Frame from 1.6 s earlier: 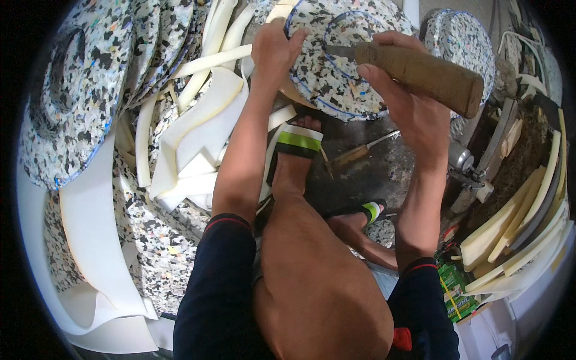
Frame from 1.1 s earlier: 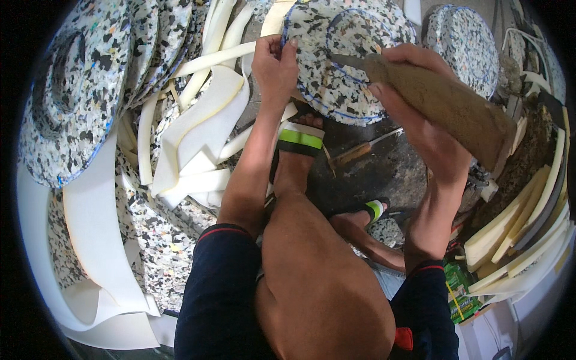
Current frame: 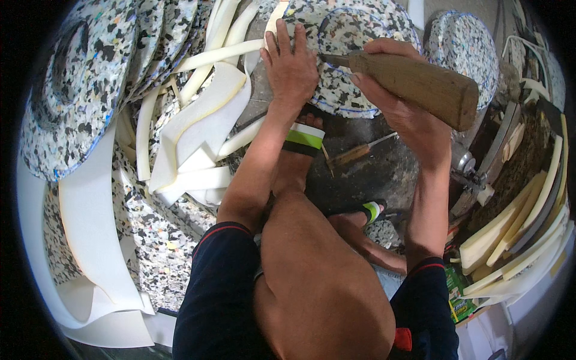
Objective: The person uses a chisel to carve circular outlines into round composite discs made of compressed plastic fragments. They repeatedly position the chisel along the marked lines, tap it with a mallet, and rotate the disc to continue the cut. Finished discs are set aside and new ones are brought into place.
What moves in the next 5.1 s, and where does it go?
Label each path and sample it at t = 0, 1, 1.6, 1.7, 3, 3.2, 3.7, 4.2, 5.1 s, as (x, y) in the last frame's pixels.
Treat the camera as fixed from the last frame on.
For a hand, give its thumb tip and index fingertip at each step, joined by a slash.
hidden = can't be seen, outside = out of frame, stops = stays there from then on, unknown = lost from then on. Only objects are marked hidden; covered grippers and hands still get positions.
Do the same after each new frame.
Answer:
large wooden-handled knife: (400, 77) (408, 70) (418, 63) (407, 55) (412, 33) (408, 31) (414, 25) (415, 25) (414, 11)
right hand: (360, 81)/(364, 54) (365, 72)/(365, 48) (366, 63)/(373, 38) (362, 56)/(371, 29) (363, 33)/(380, 10) (363, 31)/(378, 12) (363, 22)/(378, 8) (369, 23)/(380, 10) outside

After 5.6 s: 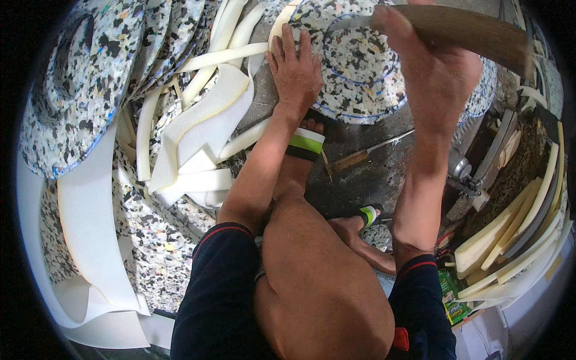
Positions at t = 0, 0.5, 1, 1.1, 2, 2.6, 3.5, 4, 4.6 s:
large wooden-handled knife: (430, 24) (417, 27) (439, 137) (418, 114) (410, 77) (414, 74) (413, 57) (423, 58) (423, 49)
left hand: (319, 58)/(306, 33) (310, 30)/(289, 13) (305, 50)/(312, 52) (315, 64)/(309, 63) (316, 42)/(304, 19) (319, 41)/(306, 19) stops
right hand: (385, 15)/(397, 16) (376, 21)/(394, 17) (395, 107)/(418, 78) (387, 104)/(401, 74) (372, 82)/(372, 65) (371, 76)/(375, 48) (366, 63)/(373, 44) (377, 58)/(387, 31) (380, 51)/(392, 25)

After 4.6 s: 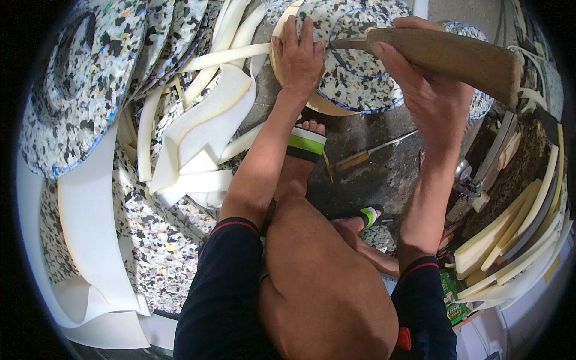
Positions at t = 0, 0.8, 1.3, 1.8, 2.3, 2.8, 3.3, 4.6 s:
large wooden-handled knife: (427, 52) (433, 49) (438, 47) (438, 38) (435, 30) (428, 21) (423, 16) (431, 35)
left hand: (323, 44)/(308, 20) (323, 44)/(308, 20) (323, 44)/(308, 20) (323, 45)/(308, 21) (322, 45)/(308, 21) (322, 45)/(308, 20) (321, 44)/(308, 20) (318, 23)/(292, 10)
right hand: (384, 54)/(396, 28) (389, 50)/(405, 25) (390, 42)/(404, 24) (392, 33)/(409, 26) (393, 21)/(411, 17) (384, 15)/(395, 18) (384, 9)/(393, 11) (388, 29)/(401, 25)

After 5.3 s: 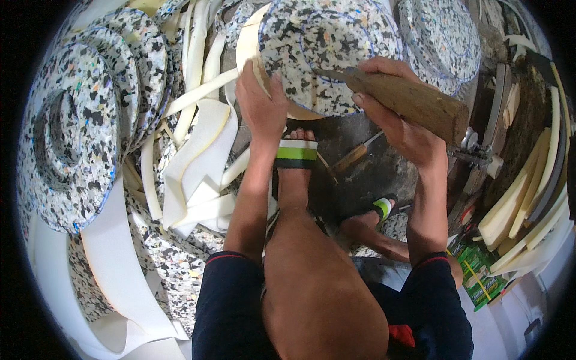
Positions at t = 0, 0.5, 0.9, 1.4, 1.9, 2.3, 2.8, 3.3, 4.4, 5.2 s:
large wooden-handled knife: (392, 96) (399, 106) (394, 97) (399, 93) (399, 85) (397, 74) (397, 65) (394, 56) (369, 28) (376, 11)
left hand: (280, 76)/(256, 61) (296, 58)/(278, 38) stops
right hand: (359, 98)/(363, 71) (356, 99)/(356, 69) (350, 93)/(354, 67) (353, 88)/(356, 58) (352, 84)/(355, 56) (349, 78)/(351, 53) (342, 72)/(349, 54) (340, 63)/(354, 38) (329, 37)/(338, 12) (327, 21)/(337, 8)

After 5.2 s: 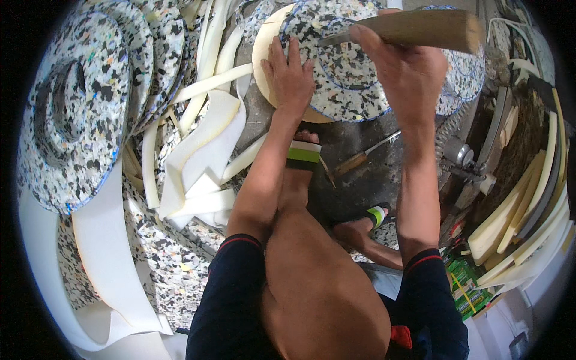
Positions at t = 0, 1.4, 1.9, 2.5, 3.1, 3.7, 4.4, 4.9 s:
large wooden-handled knife: (402, 29) (410, 16) (413, 13) (411, 40) (393, 99) (388, 69) (409, 63) (413, 58)
right hand: (356, 31)/(367, 20) (366, 13)/(380, 14) (367, 4)/(381, 10) (367, 37)/(382, 22) (361, 101)/(372, 75) (347, 74)/(363, 47) (364, 72)/(377, 39) (367, 63)/(382, 34)

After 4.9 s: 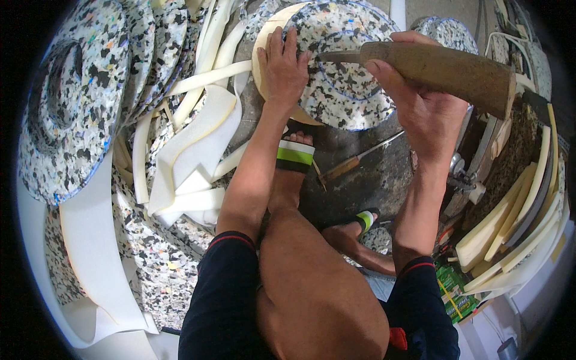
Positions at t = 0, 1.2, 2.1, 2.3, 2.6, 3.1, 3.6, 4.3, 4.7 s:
large wooden-handled knife: (418, 67) (393, 52) (391, 32) (418, 33) (383, 20) (457, 44) (480, 168) (402, 220) (356, 184)
right hand: (373, 69)/(389, 41) (359, 55)/(373, 32) (359, 33)/(373, 27) (374, 33)/(388, 30) (363, 15)/(388, 22) (426, 31)/(446, 35) (484, 173)/(494, 171) (391, 218)/(405, 201) (348, 197)/(347, 185)

